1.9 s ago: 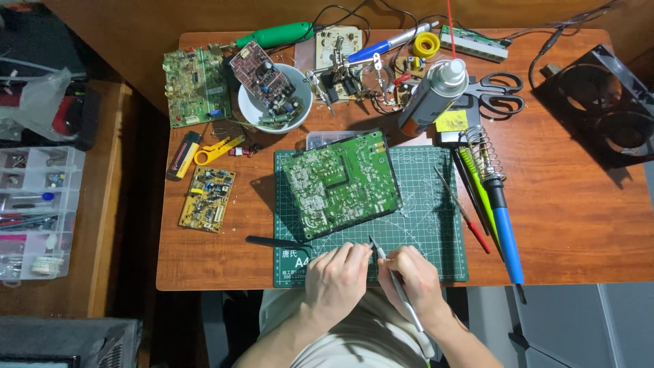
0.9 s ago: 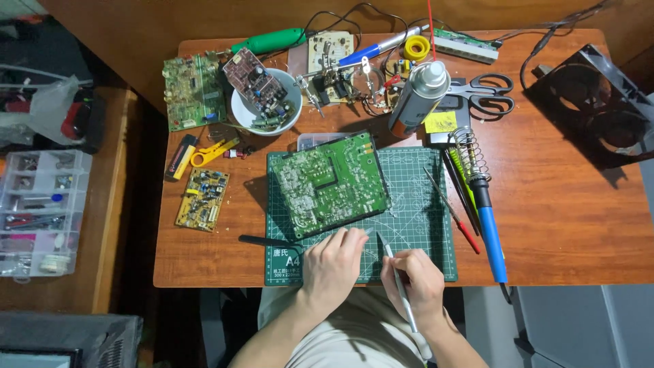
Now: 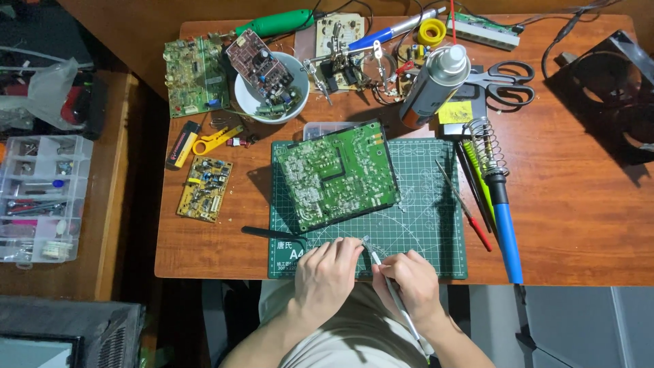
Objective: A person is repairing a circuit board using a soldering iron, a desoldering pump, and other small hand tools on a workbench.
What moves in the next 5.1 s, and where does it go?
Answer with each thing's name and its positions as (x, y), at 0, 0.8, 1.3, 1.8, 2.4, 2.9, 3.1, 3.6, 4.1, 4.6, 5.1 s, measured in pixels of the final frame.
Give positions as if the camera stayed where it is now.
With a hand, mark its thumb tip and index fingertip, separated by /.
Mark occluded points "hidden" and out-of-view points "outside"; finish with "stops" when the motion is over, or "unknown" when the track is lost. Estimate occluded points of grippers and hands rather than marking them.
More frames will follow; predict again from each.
silver craft knife: (394, 294) (391, 295) (391, 294) (393, 286) (390, 287) (389, 283) (389, 281) (406, 282) (412, 281) (410, 288) (415, 287)
right hand: (376, 265)/(386, 276) (374, 268)/(386, 280) (374, 268)/(384, 278) (376, 265)/(386, 277) (376, 258)/(390, 276) (374, 255)/(385, 272) (373, 256)/(382, 267) (395, 261)/(397, 259) (398, 260)/(401, 263) (399, 264)/(403, 273) (400, 265)/(410, 277)

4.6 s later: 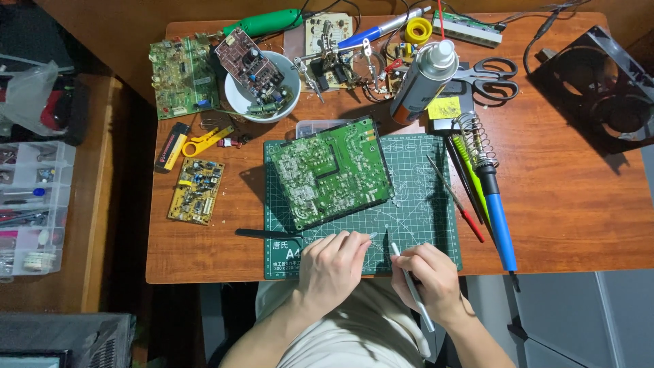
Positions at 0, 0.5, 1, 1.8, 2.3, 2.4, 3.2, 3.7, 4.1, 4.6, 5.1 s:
silver craft knife: (409, 281) (413, 280) (429, 272) (423, 270) (418, 272) (420, 275) (416, 264) (411, 278) (423, 271) (412, 279) (411, 277)
right hand: (397, 258)/(401, 267) (397, 260)/(408, 270) (407, 250)/(421, 265) (408, 248)/(422, 268) (403, 245)/(418, 273) (405, 249)/(420, 275) (403, 240)/(415, 260) (404, 251)/(410, 274) (409, 246)/(418, 267) (404, 252)/(414, 274) (401, 250)/(409, 273)

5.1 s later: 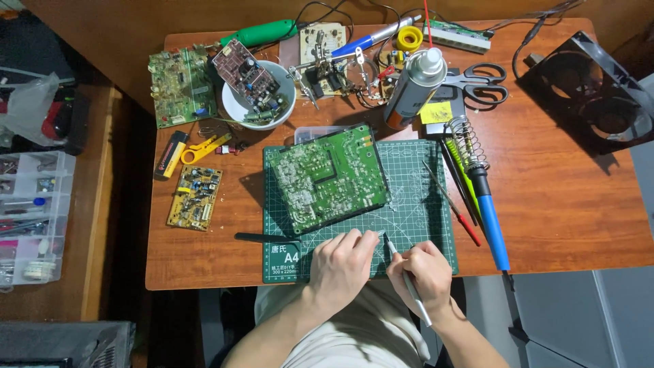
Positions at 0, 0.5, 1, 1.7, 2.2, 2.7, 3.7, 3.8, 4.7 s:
silver craft knife: (407, 279) (415, 277) (416, 278) (414, 275) (407, 276) (403, 278) (388, 287) (387, 288) (382, 281)
tiny electronic component: (379, 232) (378, 232) (374, 233) (363, 234) (360, 235) stops
left hand: (376, 239)/(371, 244) (373, 236)/(368, 247) (371, 240)/(367, 243) (361, 240)/(356, 242) (361, 237)/(352, 246) (360, 239)/(350, 248) stops
right hand: (397, 253)/(405, 275) (404, 254)/(416, 277) (401, 253)/(413, 273) (398, 251)/(412, 273) (388, 255)/(397, 268) (384, 259)/(397, 269) (372, 263)/(383, 278) (372, 264)/(380, 275) (369, 257)/(377, 271)

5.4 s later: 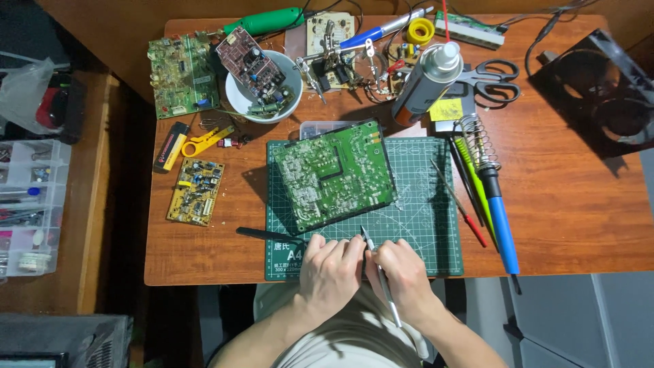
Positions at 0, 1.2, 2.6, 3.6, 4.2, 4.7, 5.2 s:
silver craft knife: (382, 277) (387, 281) (410, 268) (413, 267) (410, 274) (414, 273) (423, 279)
right hand: (370, 254)/(382, 273) (373, 259)/(381, 271) (386, 251)/(408, 264) (387, 249)/(409, 263) (393, 250)/(414, 269) (394, 254)/(409, 269) (403, 252)/(419, 270)

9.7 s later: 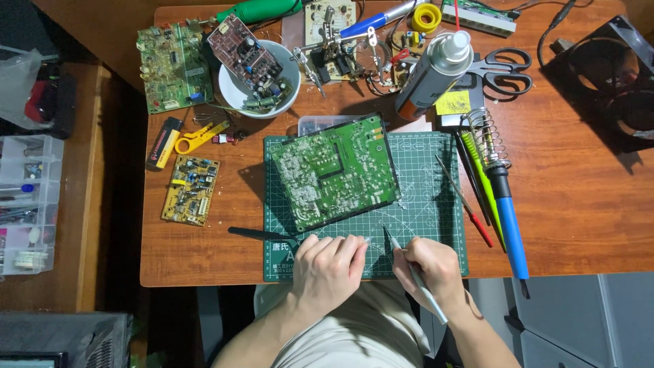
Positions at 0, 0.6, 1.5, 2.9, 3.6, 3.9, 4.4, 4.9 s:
silver craft knife: (415, 275) (413, 285) (418, 283) (407, 291) (403, 289) (403, 284) (397, 293) (404, 295)
right hand: (399, 250)/(418, 269) (401, 257)/(419, 283) (402, 256)/(414, 275) (388, 267)/(406, 284) (385, 265)/(403, 284) (386, 257)/(408, 280) (383, 263)/(398, 287) (388, 266)/(401, 286)

